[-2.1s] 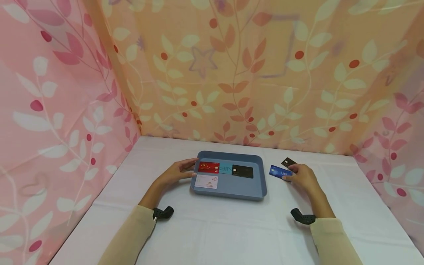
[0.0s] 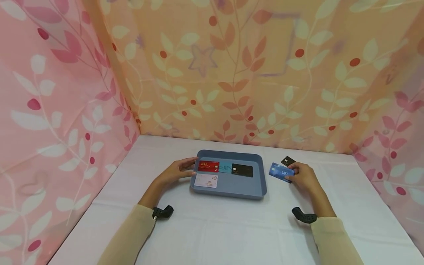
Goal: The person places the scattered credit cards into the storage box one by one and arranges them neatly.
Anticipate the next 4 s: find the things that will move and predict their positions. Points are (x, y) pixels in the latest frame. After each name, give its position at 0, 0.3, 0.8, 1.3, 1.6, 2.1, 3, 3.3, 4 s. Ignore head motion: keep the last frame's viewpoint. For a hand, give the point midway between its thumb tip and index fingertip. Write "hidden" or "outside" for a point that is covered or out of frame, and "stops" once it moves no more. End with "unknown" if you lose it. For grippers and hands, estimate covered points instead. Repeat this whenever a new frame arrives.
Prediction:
blue VIP credit card: (281, 172) (282, 173) (282, 169) (283, 163) (279, 162) (271, 162) (255, 169) (249, 172) (242, 176)
right hand: (288, 175) (289, 173) (291, 169) (292, 162) (288, 160) (279, 160) (263, 166) (257, 170) (247, 172)

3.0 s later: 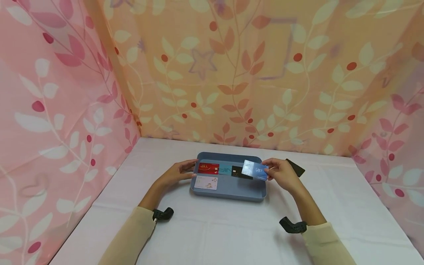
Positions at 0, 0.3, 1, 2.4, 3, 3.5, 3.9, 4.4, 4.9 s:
blue VIP credit card: (255, 171) (249, 174) (242, 178) (230, 184) stops
right hand: (263, 168) (256, 171) (247, 174) (235, 179) (234, 180) (233, 180) (234, 181) (235, 181) (238, 175)

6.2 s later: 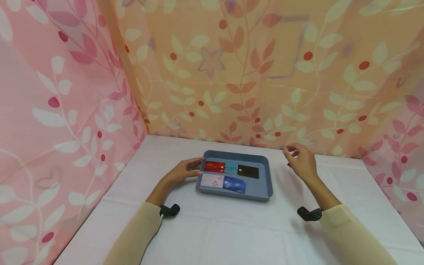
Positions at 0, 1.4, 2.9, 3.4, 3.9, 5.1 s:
black credit card: hidden (298, 167) (300, 168) (297, 168) (290, 164) (276, 166)
right hand: (285, 149) (302, 166) (309, 166) (305, 166) (299, 162) (283, 163)

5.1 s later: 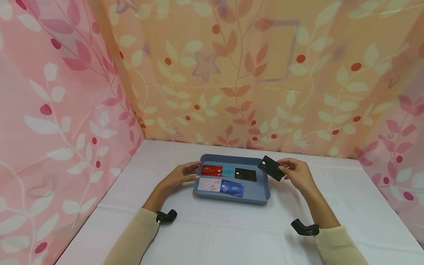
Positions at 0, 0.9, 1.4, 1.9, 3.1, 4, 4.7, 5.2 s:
black credit card: (272, 168) (262, 172) (257, 176) (253, 179) (246, 189) stops
right hand: (280, 165) (268, 169) (262, 172) (258, 174) (250, 184) stops

